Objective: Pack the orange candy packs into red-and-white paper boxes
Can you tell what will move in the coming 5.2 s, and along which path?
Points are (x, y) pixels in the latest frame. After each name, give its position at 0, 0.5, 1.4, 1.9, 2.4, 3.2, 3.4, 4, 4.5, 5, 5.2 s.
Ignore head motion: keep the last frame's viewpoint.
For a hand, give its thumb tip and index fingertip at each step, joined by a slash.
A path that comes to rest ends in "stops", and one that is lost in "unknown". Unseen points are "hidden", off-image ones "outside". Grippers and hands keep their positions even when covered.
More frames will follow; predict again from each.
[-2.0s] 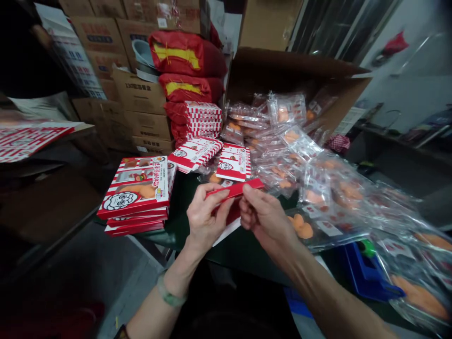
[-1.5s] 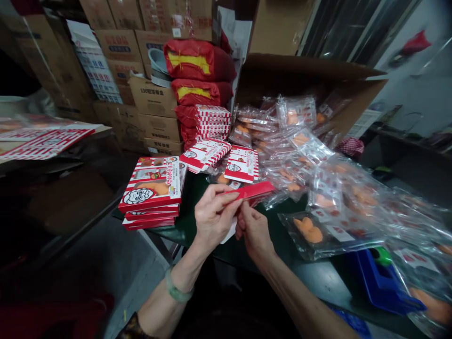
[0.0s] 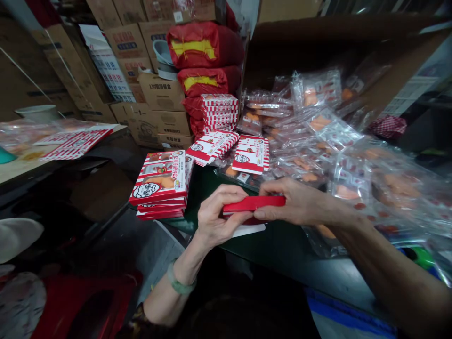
red-and-white paper box: (249, 211) (244, 186) (252, 213) (223, 220) (204, 225) (195, 212) (192, 209) (254, 207) (255, 207) (246, 205) (249, 200)
clear pack of orange candy: (239, 176) (239, 176) (239, 176) (244, 175) (248, 204) (261, 234) (264, 242) (289, 204) (333, 138) (268, 154) (269, 150)
left hand: (251, 211)/(245, 201) (209, 179)/(203, 179) (229, 203)/(229, 194) unknown
right hand: (256, 215)/(269, 214) (301, 194)/(298, 207) (261, 201)/(253, 189) (254, 185)/(253, 181) (236, 212)/(240, 203) (226, 267)/(227, 227) (250, 248)/(241, 235) unknown

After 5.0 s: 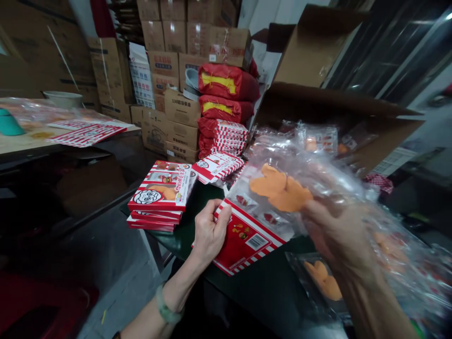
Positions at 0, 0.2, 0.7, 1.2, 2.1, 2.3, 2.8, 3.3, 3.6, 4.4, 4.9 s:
red-and-white paper box: (244, 235) (248, 231) (235, 225) (232, 225) (231, 228) (228, 226) (221, 243) (237, 231) (246, 224) stops
clear pack of orange candy: (275, 193) (278, 191) (235, 195) (229, 202) (229, 209) (230, 205) hidden hidden hidden hidden hidden
left hand: (227, 208)/(227, 211) (229, 206)/(228, 207) (218, 205)/(217, 201) (214, 203)/(219, 201) (214, 207)/(221, 199) (211, 202)/(218, 198) (204, 182)/(210, 186) unknown
right hand: (301, 197)/(311, 166) (318, 184)/(337, 157) (256, 209)/(241, 194) (243, 215)/(218, 207) (213, 229)/(226, 228) (234, 216)/(233, 219) (297, 254)/(311, 219) (267, 246)/(275, 220) (264, 212)/(282, 203) (277, 212)/(270, 209) (272, 212)/(269, 207)

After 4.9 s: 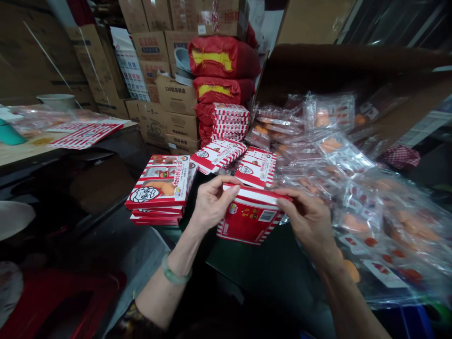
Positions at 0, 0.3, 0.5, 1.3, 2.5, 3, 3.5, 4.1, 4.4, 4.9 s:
red-and-white paper box: (249, 216) (250, 220) (250, 220) (251, 220) hidden hidden (249, 218) (265, 224) (266, 227) (232, 222)
left hand: (240, 188)/(239, 185) (237, 189)/(239, 189) (232, 194)/(239, 192) (247, 209)/(227, 190) unknown
right hand: (278, 199)/(274, 195) (282, 203)/(276, 202) (285, 213)/(275, 206) (277, 205)/(284, 191) outside outside outside (272, 210)/(279, 237) (273, 213)/(275, 244) (253, 235)/(269, 224)

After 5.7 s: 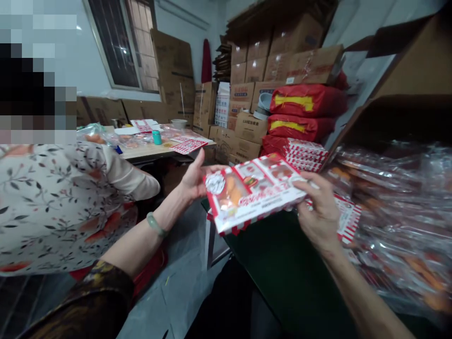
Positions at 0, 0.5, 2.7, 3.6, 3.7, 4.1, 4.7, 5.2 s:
red-and-white paper box: (256, 191) (242, 182) (247, 190) stops
red-and-white paper box: (345, 217) (345, 217) (377, 275) (372, 277) (348, 258) (357, 304) (342, 249) (347, 272)
left hand: (207, 147)/(227, 171) (236, 179)/(232, 176) (350, 251)/(367, 284) (372, 269)/(332, 240) (357, 260)/(323, 235) (329, 322)/(355, 295) (346, 257)/(335, 234) (345, 263)/(336, 242)
right hand: (300, 195)/(291, 185) (272, 195)/(269, 188) (444, 247)/outside (354, 219)/(372, 229) (366, 231)/(382, 238) (388, 289)/(394, 313) (359, 275)/(351, 262) (391, 268)/(378, 266)

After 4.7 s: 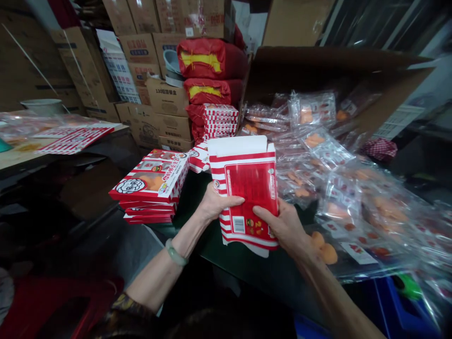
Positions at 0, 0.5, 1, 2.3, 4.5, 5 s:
red-and-white paper box: (244, 195) (253, 208) (249, 206) (243, 217) hidden hidden
left hand: (244, 201)/(239, 185) (249, 204)/(245, 190) (239, 218)/(236, 203) (227, 192)/(224, 190) unknown
right hand: (252, 210)/(252, 201) (272, 192)/(268, 194) (264, 200)/(283, 179) (284, 208)/(281, 203) outside outside

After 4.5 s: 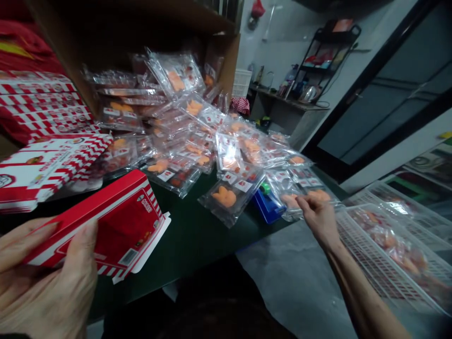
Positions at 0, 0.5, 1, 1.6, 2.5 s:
red-and-white paper box: hidden hidden (113, 228) (105, 230) (149, 220)
right hand: (294, 197)/(293, 203) (283, 200)/(285, 207) (276, 228)/(282, 234) (107, 205)/(134, 227) (184, 195)/(197, 184)

